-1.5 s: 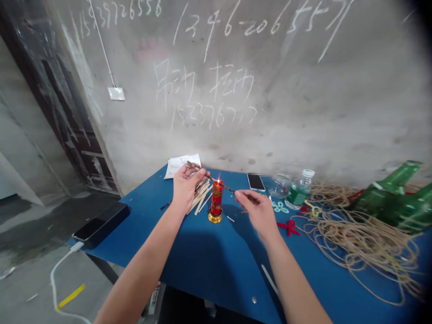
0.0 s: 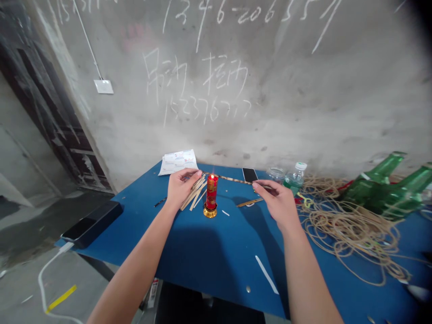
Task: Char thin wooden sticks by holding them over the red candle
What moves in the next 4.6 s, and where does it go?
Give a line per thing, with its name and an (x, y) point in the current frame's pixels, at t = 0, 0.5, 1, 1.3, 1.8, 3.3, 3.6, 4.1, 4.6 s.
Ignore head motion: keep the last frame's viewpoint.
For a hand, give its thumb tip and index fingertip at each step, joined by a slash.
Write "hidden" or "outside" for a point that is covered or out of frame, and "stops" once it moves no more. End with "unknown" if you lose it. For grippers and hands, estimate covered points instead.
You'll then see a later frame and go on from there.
thin charred wooden stick: (229, 179) (230, 179) (231, 180) (229, 180) (226, 178) (197, 203) (158, 192) (164, 198) hidden
left hand: (202, 173)/(202, 173) (203, 176)/(204, 174) (204, 176)/(204, 175) (202, 174)/(202, 174) (199, 172)/(200, 173) (170, 212)/(167, 207) (130, 212)/(124, 206) (151, 208)/(152, 205) (157, 211)/(159, 209)
right hand: (254, 185)/(253, 183) (257, 184)/(256, 183) (258, 184)/(258, 183) (255, 184)/(255, 184) (253, 183)/(252, 187) (230, 191)/(226, 190) (231, 190)/(229, 180) (231, 192)/(229, 183) (228, 195)/(227, 185)

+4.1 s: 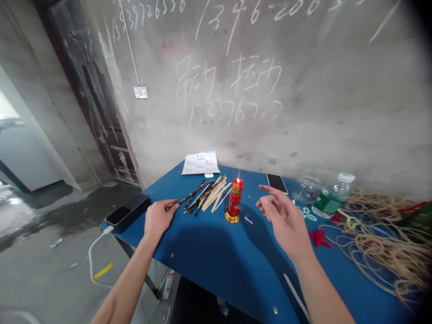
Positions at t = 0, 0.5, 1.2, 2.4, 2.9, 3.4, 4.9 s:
thin charred wooden stick: hidden (194, 193) (207, 163) (245, 180) (245, 181) (242, 179) (238, 178)
left hand: (177, 204)/(178, 202) (182, 209)/(184, 206) (183, 180)/(183, 175) (217, 177)/(215, 175) (216, 177)/(214, 175) (212, 175)/(210, 171) (207, 173)/(206, 169)
right hand: (263, 199)/(260, 189) (260, 202)/(257, 191) (276, 184)/(275, 174) (284, 186)/(279, 184) (284, 187)/(276, 183) (280, 187)/(271, 181) (275, 189)/(267, 181)

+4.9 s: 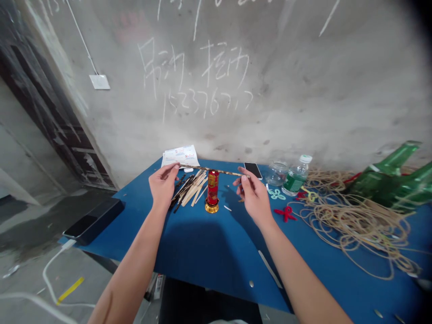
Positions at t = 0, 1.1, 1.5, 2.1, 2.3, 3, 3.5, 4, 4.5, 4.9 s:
thin charred wooden stick: (210, 169) (228, 170) (230, 169) (231, 170) (231, 170) (229, 170) (228, 170) (226, 170) (221, 170) (216, 170)
left hand: (178, 167)/(178, 164) (191, 174)/(194, 168) (193, 174)/(197, 168) (195, 177)/(199, 170) (195, 177)/(199, 170) (192, 174)/(196, 170) (192, 174)/(195, 170) (189, 173)/(193, 169) (185, 171)/(189, 168) (180, 170)/(185, 167)
right hand: (244, 176)/(238, 169) (264, 173)/(259, 168) (268, 170)/(259, 171) (271, 170)/(261, 171) (271, 170)/(261, 171) (267, 170)/(258, 170) (267, 170)/(257, 171) (263, 171)/(253, 173) (257, 173)/(248, 176) (252, 174)/(243, 175)

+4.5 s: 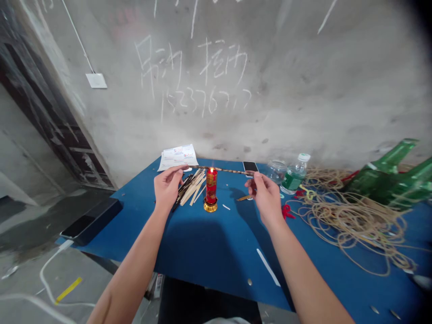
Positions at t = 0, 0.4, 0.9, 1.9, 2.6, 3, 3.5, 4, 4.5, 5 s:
thin charred wooden stick: (219, 169) (214, 169) (209, 169) (200, 167) (190, 168) (186, 170) (192, 170) (188, 167) (186, 167) (183, 167)
left hand: (182, 171)/(187, 167) (178, 170)/(182, 166) (174, 169)/(178, 163) (173, 169)/(172, 159) (167, 167)/(165, 159) (163, 165)/(162, 163) (161, 164)/(158, 162) (159, 164)/(155, 162) (158, 165)/(154, 162) (156, 165)/(152, 162)
right hand: (255, 171)/(246, 175) (250, 173)/(241, 174) (242, 176)/(235, 173) (230, 177)/(225, 174) (221, 176)/(218, 171) (218, 177)/(213, 171) (233, 182)/(237, 170) (237, 181)/(239, 172) stops

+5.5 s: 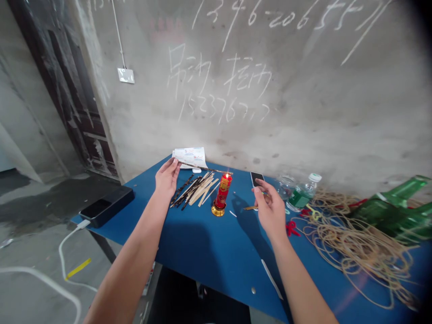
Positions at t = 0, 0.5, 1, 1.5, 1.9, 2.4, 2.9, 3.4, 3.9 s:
thin charred wooden stick: (203, 168) (207, 170) (203, 169) (204, 169) (220, 175) (232, 176) (244, 177) stops
left hand: (177, 162)/(173, 158) (180, 162)/(178, 160) (178, 162)/(175, 159) (179, 162)/(176, 159) (191, 163)/(186, 160) (204, 169)/(202, 163) (210, 172)/(212, 168) (217, 174)/(216, 171) (215, 172)/(214, 168)
right hand: (257, 189)/(257, 181) (257, 189)/(256, 181) (257, 189)/(257, 181) (258, 189)/(257, 180) (256, 189)/(255, 181) (263, 187)/(261, 184) (279, 187)/(277, 183) (284, 186)/(283, 179) (282, 186)/(280, 177)

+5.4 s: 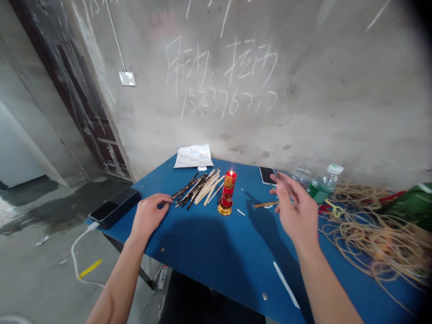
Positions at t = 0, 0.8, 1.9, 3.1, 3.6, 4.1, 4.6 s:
thin charred wooden stick: hidden (198, 187) (185, 181) (202, 173) (206, 174) (207, 174) (208, 169)
left hand: (167, 204)/(174, 203) (195, 205)/(197, 199) (168, 187)/(168, 187) (170, 176)/(171, 175) (174, 175)/(174, 174) (173, 174)/(174, 173) (173, 171)/(174, 172)
right hand: (279, 185)/(278, 174) (278, 186)/(278, 174) (282, 186)/(282, 174) (290, 184)/(286, 175) stops

